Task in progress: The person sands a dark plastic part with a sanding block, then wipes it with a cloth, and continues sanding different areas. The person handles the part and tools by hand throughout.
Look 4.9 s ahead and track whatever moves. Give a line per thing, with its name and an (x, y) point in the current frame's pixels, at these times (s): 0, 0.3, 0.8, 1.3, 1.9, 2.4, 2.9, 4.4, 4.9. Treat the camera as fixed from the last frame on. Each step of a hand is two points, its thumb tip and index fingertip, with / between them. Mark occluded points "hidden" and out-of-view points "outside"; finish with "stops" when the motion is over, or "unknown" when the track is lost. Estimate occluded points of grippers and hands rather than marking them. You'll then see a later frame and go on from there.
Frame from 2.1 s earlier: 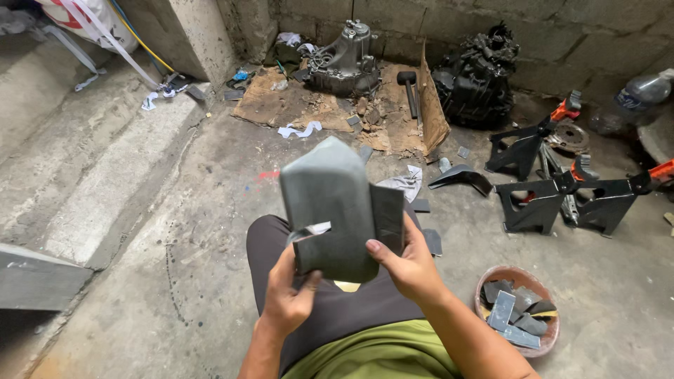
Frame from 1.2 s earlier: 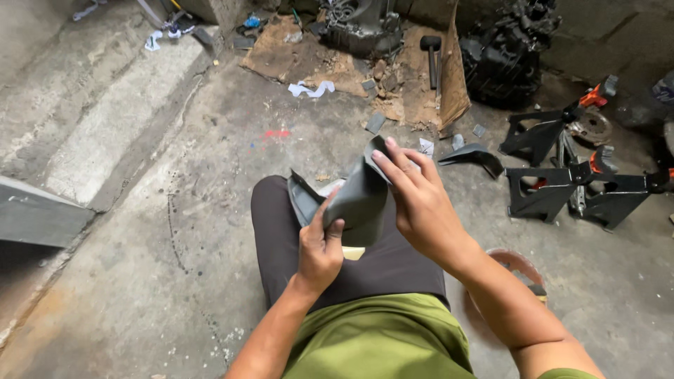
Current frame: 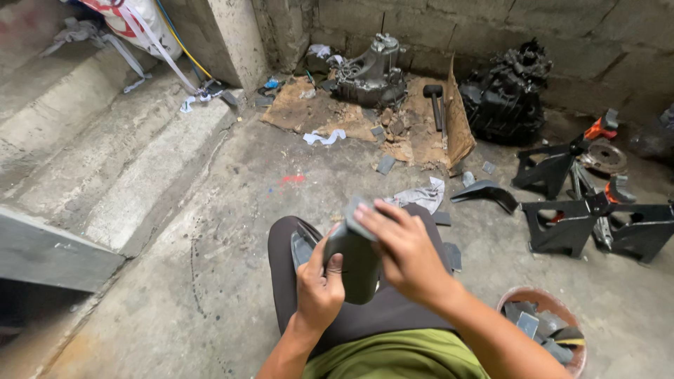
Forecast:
dark gray curved plastic part: (351, 258) (340, 246) (344, 265) (334, 261) (332, 251) (348, 243) (366, 276) (360, 267) (365, 276)
flat gray sanding block: (361, 217) (360, 222) (352, 206) (347, 210) (355, 222) (354, 242) (369, 233) (352, 246) (368, 228)
left hand: (337, 251)/(336, 226) (325, 246)/(325, 223) (323, 253)/(325, 239) (314, 249)/(316, 241) (308, 242)/(313, 230) (333, 249)/(336, 227) (355, 262)/(362, 248) (352, 261)/(355, 242) (353, 252)/(356, 231)
right hand: (378, 243)/(356, 215) (379, 250)/(355, 216) (367, 238)/(349, 205) (368, 240)/(348, 213) (364, 249)/(348, 217) (366, 263)/(347, 232) (379, 266)/(365, 232) (374, 271)/(349, 239) (382, 259)/(366, 225)

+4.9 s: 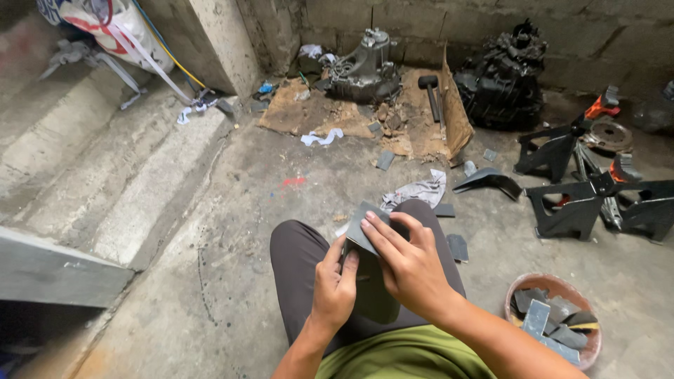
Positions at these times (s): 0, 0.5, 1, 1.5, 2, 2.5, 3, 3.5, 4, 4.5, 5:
dark gray curved plastic part: (369, 276) (358, 255) (351, 226) (346, 223) (342, 219) (341, 230) (347, 248) (340, 223) (350, 256) (351, 257) (354, 252)
flat gray sanding block: (368, 227) (360, 243) (355, 224) (343, 231) (344, 230) (358, 223) (367, 216) (363, 236) (360, 225) (353, 218) (363, 233)
left hand: (355, 252)/(357, 231) (346, 252)/(346, 225) (326, 242)/(336, 216) (320, 241)/(328, 215) (320, 240)/(331, 216) (321, 236)/(329, 219) (325, 238)/(331, 217) (316, 234)/(323, 216) (327, 242)/(329, 221) (331, 243)/(336, 223) (333, 242)/(334, 220)
right hand: (384, 257)/(365, 225) (378, 269)/(357, 242) (369, 255)/(349, 229) (364, 262)/(343, 236) (368, 262)/(344, 235) (375, 251)/(354, 223) (383, 244)/(362, 214) (381, 258)/(358, 233) (379, 255)/(359, 226) (371, 248)/(352, 217) (381, 261)/(360, 232)

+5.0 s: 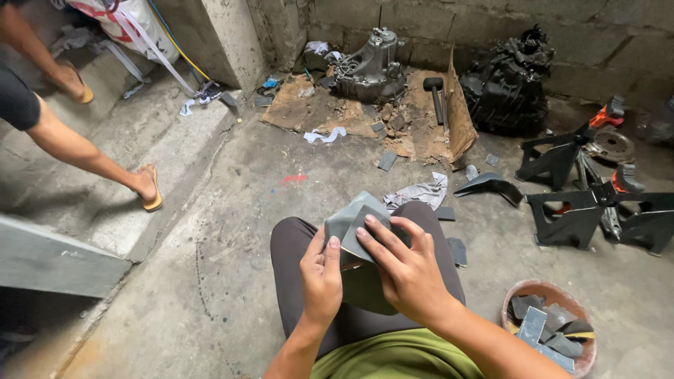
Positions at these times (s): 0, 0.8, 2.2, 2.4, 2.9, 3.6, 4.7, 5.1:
dark gray curved plastic part: (354, 253) (350, 239) (344, 229) (340, 220) (335, 219) (338, 224) (343, 229) (345, 231)
flat gray sanding block: (364, 234) (361, 220) (361, 219) (362, 240) (358, 231) (358, 222) (359, 230) (362, 232)
left hand: (333, 241)/(335, 219) (333, 239)/(338, 218) (316, 225)/(323, 203) (312, 227)/(325, 211) (310, 227)/(323, 211) (312, 229)/(322, 209) (321, 233)/(328, 214) (324, 236)/(331, 216)
right hand: (381, 262)/(361, 233) (379, 249)/(359, 218) (380, 248)/(359, 219) (382, 265)/(356, 237) (377, 255)/(355, 228) (370, 252)/(355, 221) (369, 261)/(356, 228) (368, 264)/(359, 229)

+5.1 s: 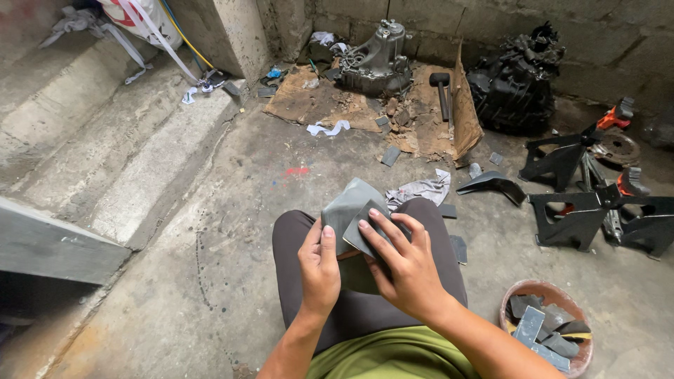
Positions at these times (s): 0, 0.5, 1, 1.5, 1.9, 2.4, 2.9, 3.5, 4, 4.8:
dark gray curved plastic part: (349, 225) (350, 226) (350, 224) (350, 227) (354, 234) (347, 214) (358, 202) (356, 186) (362, 194) (367, 194)
flat gray sanding block: (365, 227) (366, 228) (365, 228) (366, 229) (368, 239) (363, 222) (365, 197) (372, 220) (373, 190) (378, 209)
left hand: (327, 230)/(335, 210) (328, 230)/(338, 213) (329, 229)/(339, 213) (328, 231)/(338, 214) (333, 240)/(344, 225) (330, 227)/(342, 212) (330, 210)/(348, 193) (326, 196)/(339, 184) (340, 209)/(353, 196) (341, 206)/(355, 189)
right hand: (371, 260)/(363, 224) (374, 262)/(362, 226) (373, 261)/(363, 224) (371, 262)/(362, 227) (374, 273)/(364, 237) (370, 245)/(358, 216) (373, 235)/(363, 205) (387, 241)/(366, 215) (383, 224)/(372, 193) (394, 234)/(380, 202)

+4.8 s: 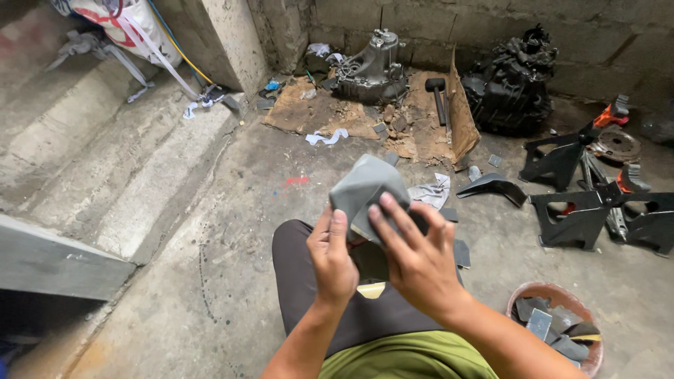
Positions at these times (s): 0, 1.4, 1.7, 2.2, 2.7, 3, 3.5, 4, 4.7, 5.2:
dark gray curved plastic part: (363, 202) (343, 172) (326, 151) (312, 153) (289, 158) (306, 164) (337, 150) (277, 183) (299, 161) (307, 144)
flat gray sanding block: (375, 216) (363, 149) (348, 161) (344, 171) (367, 207) (367, 219) (367, 242) (367, 268) stops
stained light gray cloth: (420, 196) (420, 196) (420, 196) (420, 196) (420, 196) (420, 196) (420, 196) (420, 196) (399, 179) (437, 66)
left hand: (338, 215)/(351, 197) (330, 153)/(337, 158) (306, 130)/(318, 137) (283, 131)/(293, 142) (253, 133)/(252, 150) (268, 131)/(270, 144) (314, 136)/(313, 141) (270, 186)/(275, 186) (300, 169)/(305, 170) (304, 136)/(315, 133)
right hand: (391, 240)/(376, 209) (356, 158)/(354, 133) (340, 155)/(334, 134) (338, 154)/(333, 138) (346, 183)/(340, 167) (361, 138)/(356, 149) (351, 131)/(341, 139) (410, 167)/(415, 176) (419, 146)/(416, 151) outside

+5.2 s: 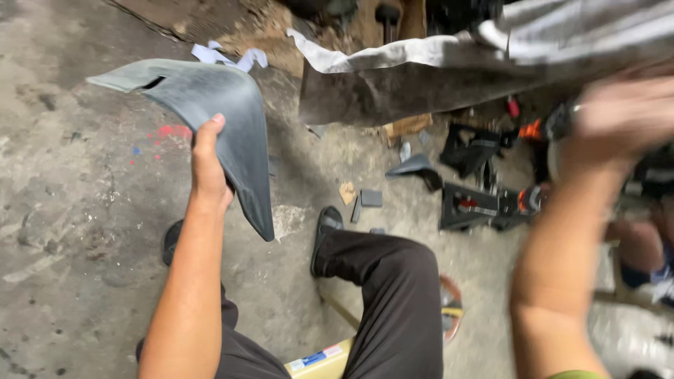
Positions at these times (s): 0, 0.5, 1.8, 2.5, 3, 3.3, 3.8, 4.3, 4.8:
dark gray curved plastic part: (221, 116) (203, 108) (240, 139) (253, 95) (265, 107) (267, 91) (291, 110) (276, 109) (259, 105)
stained light gray cloth: (474, 63) (280, 215) (356, 222) (341, 148) (318, 144) (335, 111) (336, 114) (321, 126) (313, 131)
left hand: (219, 106)/(235, 91) (206, 100)/(204, 77) (204, 83)/(220, 76) (207, 73)/(257, 59) (255, 109)/(294, 111) (295, 126)/(300, 116) (324, 168)/(293, 140) (303, 135)/(285, 116) (284, 119)/(263, 111)
right hand: (672, 51)/(634, 24) (284, 175)/(266, 179) (401, 183)/(383, 183) (361, 126)/(341, 104) (281, 148)/(303, 112) (293, 113)/(305, 90) (316, 107)/(310, 92) (289, 142)/(290, 116) (290, 146)/(288, 123)

